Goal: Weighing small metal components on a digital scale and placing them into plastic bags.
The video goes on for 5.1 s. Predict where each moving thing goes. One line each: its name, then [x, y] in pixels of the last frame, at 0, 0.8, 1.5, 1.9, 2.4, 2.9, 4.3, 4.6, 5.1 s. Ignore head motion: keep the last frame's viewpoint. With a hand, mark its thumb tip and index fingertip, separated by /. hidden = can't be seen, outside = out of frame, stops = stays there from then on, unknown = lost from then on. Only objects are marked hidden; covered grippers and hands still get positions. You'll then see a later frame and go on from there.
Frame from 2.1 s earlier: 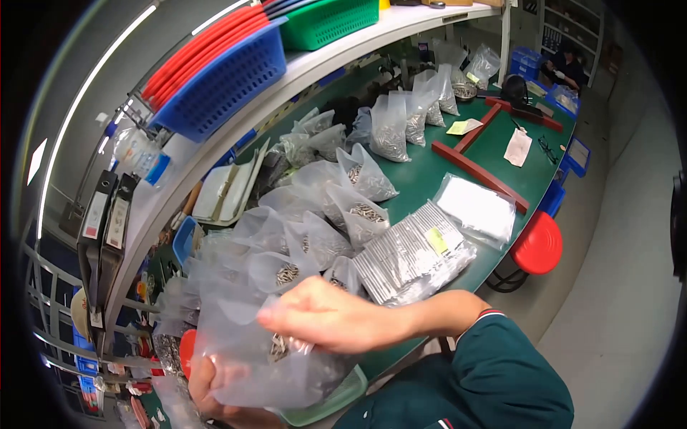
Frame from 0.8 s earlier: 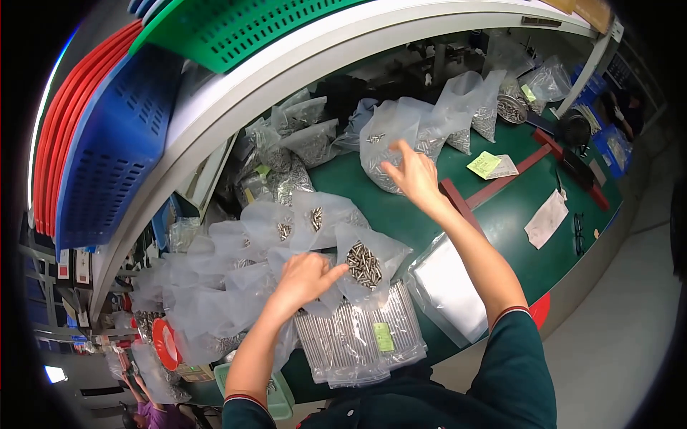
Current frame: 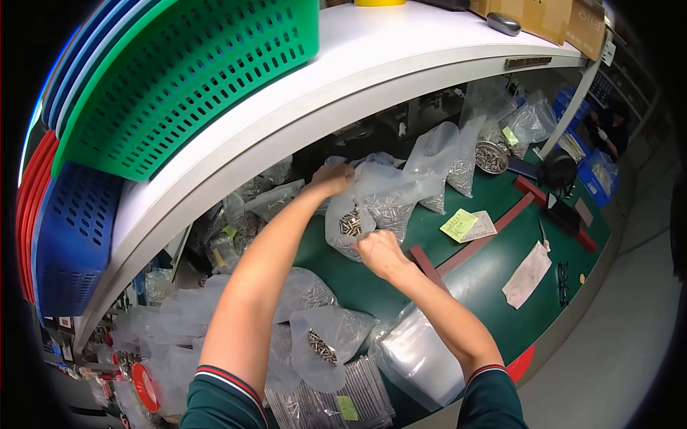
clear plastic bag of metal pins: [351, 220] [348, 399] outside [118, 406] [131, 388] [133, 391] [132, 386] [132, 386] [136, 380]
left hand: [348, 181]/[343, 177] [257, 345]/[263, 336] outside [97, 403]/[99, 402] [111, 386]/[112, 386] [111, 387]/[113, 386] outside [148, 426]/[154, 422] [137, 397]/[137, 385]
right hand: [353, 248]/[365, 249] outside outside [107, 410]/[115, 413] [122, 392]/[126, 392] [128, 405]/[122, 396] outside [114, 415]/[114, 411] [144, 385]/[138, 368]

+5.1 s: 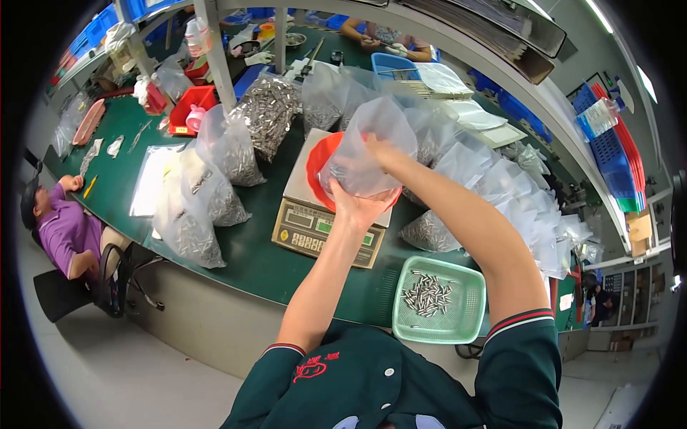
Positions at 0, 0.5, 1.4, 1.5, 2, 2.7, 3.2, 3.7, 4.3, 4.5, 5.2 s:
left hand: [337, 170]/[375, 162] [347, 174]/[380, 168] [294, 253]/[321, 253] [293, 251]/[318, 250] [299, 254]/[320, 253] [336, 217]/[359, 218] [343, 188]/[381, 195] [353, 193]/[384, 199] [365, 199]/[388, 205] [379, 203]/[402, 209] [404, 299]/[417, 307]
right hand: [352, 167]/[357, 141] [348, 159]/[356, 157] [435, 289]/[434, 291] [429, 295]/[429, 297] [427, 300]/[425, 305] [407, 154]/[404, 148] [362, 172]/[357, 157] [374, 155]/[367, 150] [382, 145]/[377, 138] [400, 154]/[396, 144] [397, 318]/[395, 311]

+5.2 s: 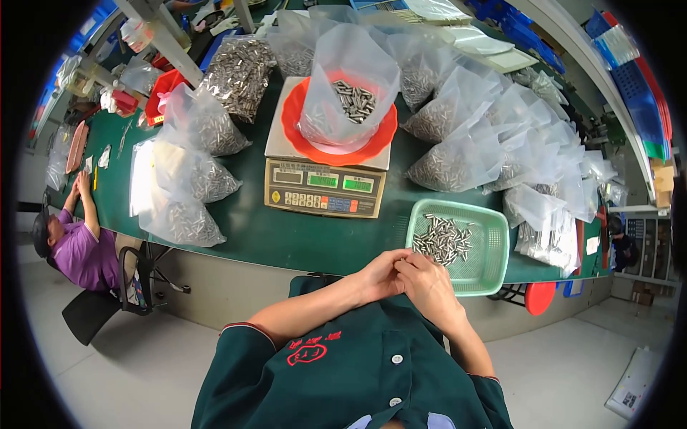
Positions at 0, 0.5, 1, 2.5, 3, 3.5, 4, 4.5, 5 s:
handful of small metal pins: hidden [404, 277] [392, 261] [349, 239] [363, 238] [384, 244] [383, 245] [396, 262] [458, 285]
left hand: [409, 253]/[426, 261] [406, 250]/[424, 262] [391, 231]/[403, 240] [343, 219]/[366, 210] [344, 207]/[384, 209] [365, 210]/[407, 212] unknown
right hand: [402, 277]/[399, 269] [407, 276]/[403, 266] [394, 257]/[391, 250] [382, 70]/[374, 54] [428, 216]/[426, 208] [390, 261]/[397, 244] [393, 258]/[398, 249] [402, 274]/[406, 265] [444, 278]/[449, 277]

